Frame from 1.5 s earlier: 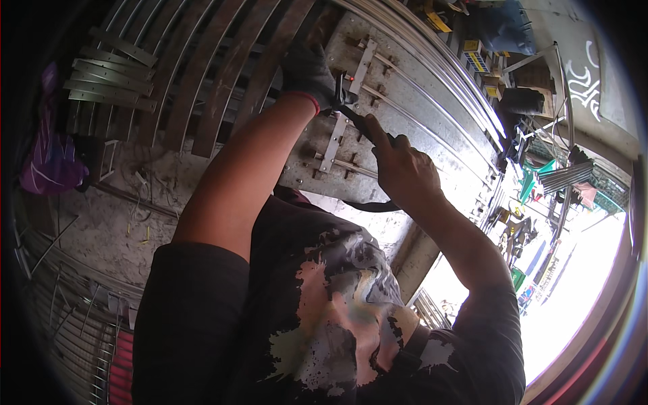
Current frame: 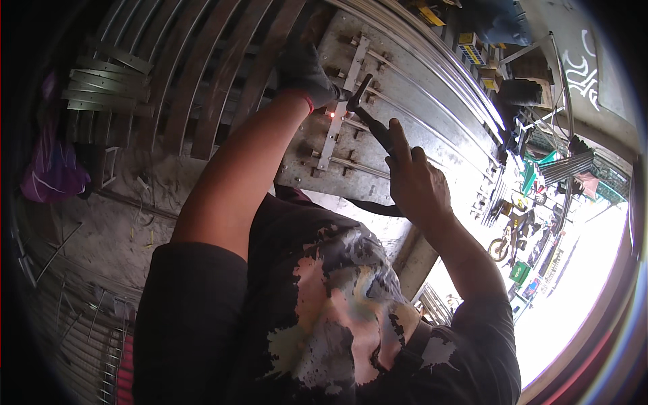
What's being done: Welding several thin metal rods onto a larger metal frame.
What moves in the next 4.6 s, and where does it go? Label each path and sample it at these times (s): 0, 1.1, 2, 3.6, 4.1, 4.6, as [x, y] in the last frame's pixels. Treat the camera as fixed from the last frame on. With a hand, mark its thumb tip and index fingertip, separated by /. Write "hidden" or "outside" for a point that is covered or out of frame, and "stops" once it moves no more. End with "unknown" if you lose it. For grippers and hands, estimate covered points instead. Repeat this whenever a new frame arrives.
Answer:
black TIG welding torch: [376, 129] [386, 255] [457, 275] [381, 279] [375, 295] [379, 288]
left hand: [332, 78]/[306, 47] [323, 77]/[305, 47] [319, 127]/[314, 104] [175, 63]/[164, 68] [120, 66]/[139, 57] [99, 41]/[118, 33]
right hand: [391, 166]/[394, 122] [377, 281]/[406, 258] [447, 283]/[466, 279] [370, 288]/[378, 286] [364, 302]/[375, 301] [368, 298]/[377, 297]

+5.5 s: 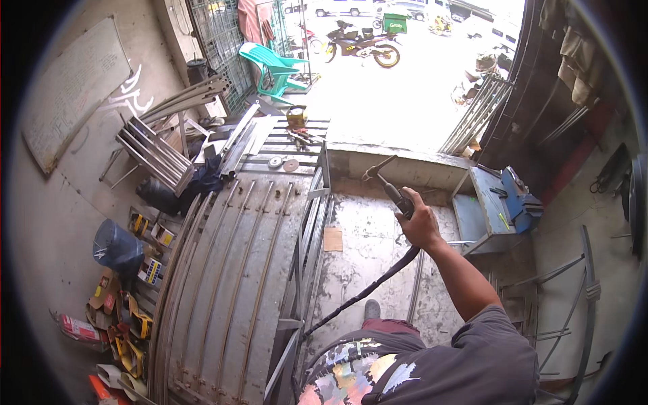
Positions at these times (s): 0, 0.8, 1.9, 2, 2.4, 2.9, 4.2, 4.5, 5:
black TIG welding torch: [397, 197] [393, 220] [327, 166] [326, 161] [316, 151] [303, 151] [279, 189] stops
flat metal bar: hidden [326, 212] [272, 199] [272, 198] [274, 202] [264, 205] stops
left hand: outside [356, 241]/[358, 237] [276, 198]/[279, 204] [273, 197]/[275, 203] [277, 200]/[278, 211] [262, 203]/[266, 212] [264, 204]/[265, 210] [275, 197]/[267, 205] [275, 200]/[266, 209]
right hand: [398, 214]/[406, 187] [388, 249]/[392, 239] [332, 186]/[337, 177] [331, 180]/[337, 171] [324, 165]/[328, 156] [314, 161]/[315, 155] [293, 199]/[290, 186] stops

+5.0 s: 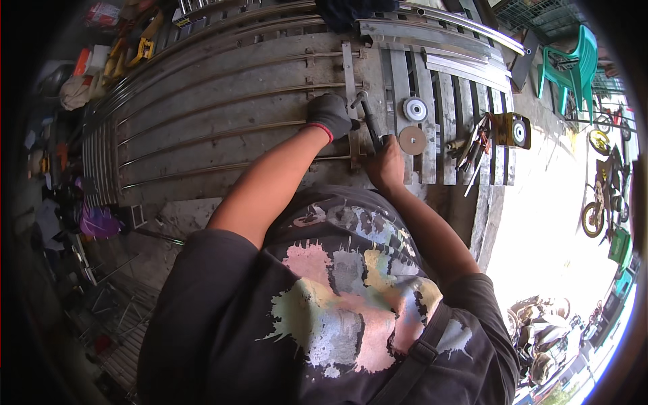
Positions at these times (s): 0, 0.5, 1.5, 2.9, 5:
black TIG welding torch: [373, 128] [400, 136] [414, 153] [552, 184] [450, 98]
left hand: [357, 125]/[342, 114] [366, 145]/[336, 139] [360, 144]/[340, 142] [355, 108]/[345, 51] [349, 83]/[333, 65]
right hand: [356, 158]/[383, 144] [379, 154]/[405, 147] [393, 171]/[411, 170] [522, 222]/[557, 208] [461, 133]/[467, 91]

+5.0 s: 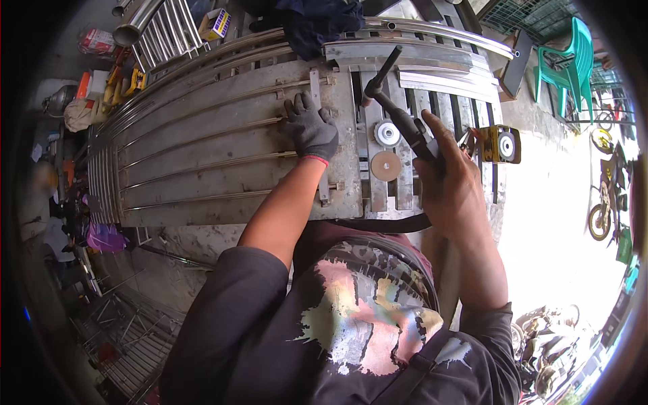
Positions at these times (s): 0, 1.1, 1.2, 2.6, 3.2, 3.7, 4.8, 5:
black TIG welding torch: [407, 125] [334, 70] [321, 66] [300, 75] [303, 75] [347, 67] hidden hidden
flat metal bar: [320, 137] [319, 100] [319, 87] hidden hidden [320, 86] hidden hidden
left hand: [323, 110]/[306, 93] [330, 117]/[323, 96] [332, 115]/[324, 94] [338, 109]/[320, 91] [336, 111]/[320, 93] [331, 120]/[322, 102] stops
right hand: [423, 163]/[426, 115] [360, 92]/[347, 68] [346, 84]/[333, 64] [327, 82]/[309, 70] [331, 82]/[309, 72] [364, 88]/[355, 66] [355, 109]/[353, 85] [355, 109]/[353, 86]

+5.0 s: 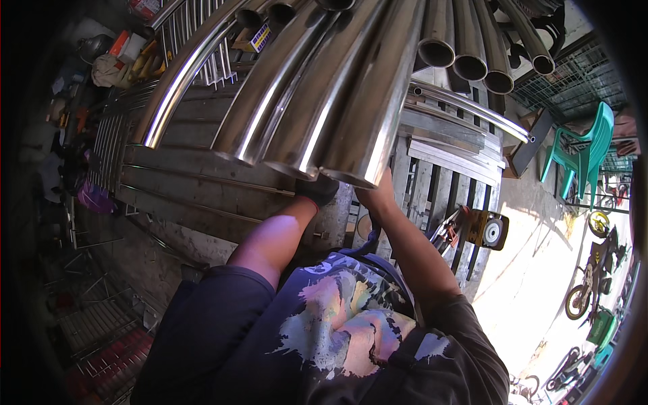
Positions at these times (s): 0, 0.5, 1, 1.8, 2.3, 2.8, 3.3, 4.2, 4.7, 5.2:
black TIG welding torch: hidden hidden [376, 155] [355, 260] [348, 256] [338, 252] [335, 250] [339, 255] [312, 239] [301, 233]
left hand: [332, 168]/[331, 147] [336, 168]/[336, 143] [330, 167]/[328, 142] [307, 182]/[300, 182] [328, 195]/[311, 192] [323, 192]/[306, 191] [315, 191]/[308, 185] [324, 192]/[307, 191] [313, 200]/[322, 188] [326, 209]/[331, 191]
right hand: [358, 165]/[363, 142] [358, 168]/[364, 143] [377, 178]/[400, 152] [357, 286]/[377, 261] [349, 280]/[361, 256] [342, 275]/[352, 251] [337, 275]/[345, 252] [341, 277]/[359, 251] [333, 262]/[319, 232] [321, 250]/[305, 226]

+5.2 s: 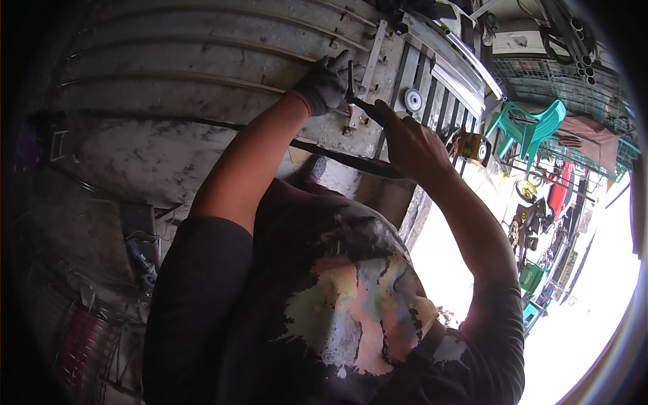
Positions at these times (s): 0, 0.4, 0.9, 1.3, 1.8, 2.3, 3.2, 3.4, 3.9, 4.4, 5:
black TIG welding torch: [369, 109] [365, 111] [366, 113] [366, 113] [430, 103] [410, 81] [397, 76] [396, 77] [394, 75] [396, 78] [390, 108]
flat metal bar: [368, 74] [368, 74] [368, 74] [368, 74] [368, 74] [354, 74] [353, 73] [356, 73] [359, 73] [356, 74] [353, 73]
left hand: [350, 104]/[357, 88] [353, 111]/[361, 89] [355, 109]/[363, 87] [351, 106]/[360, 87] [351, 68]/[336, 44] [357, 65]/[325, 47] [349, 67]/[318, 53] [353, 69]/[322, 53] [358, 69]/[323, 51] [355, 70]/[321, 52] [350, 65]/[318, 48]
right hand: [390, 130]/[381, 101] [388, 133]/[376, 105] [386, 135]/[373, 110] [389, 140]/[375, 110] [429, 125]/[442, 94] [409, 102]/[421, 82] [395, 95]/[405, 76] [394, 96]/[404, 77] [390, 102]/[401, 77] [392, 100]/[408, 79] [386, 131]/[402, 108]

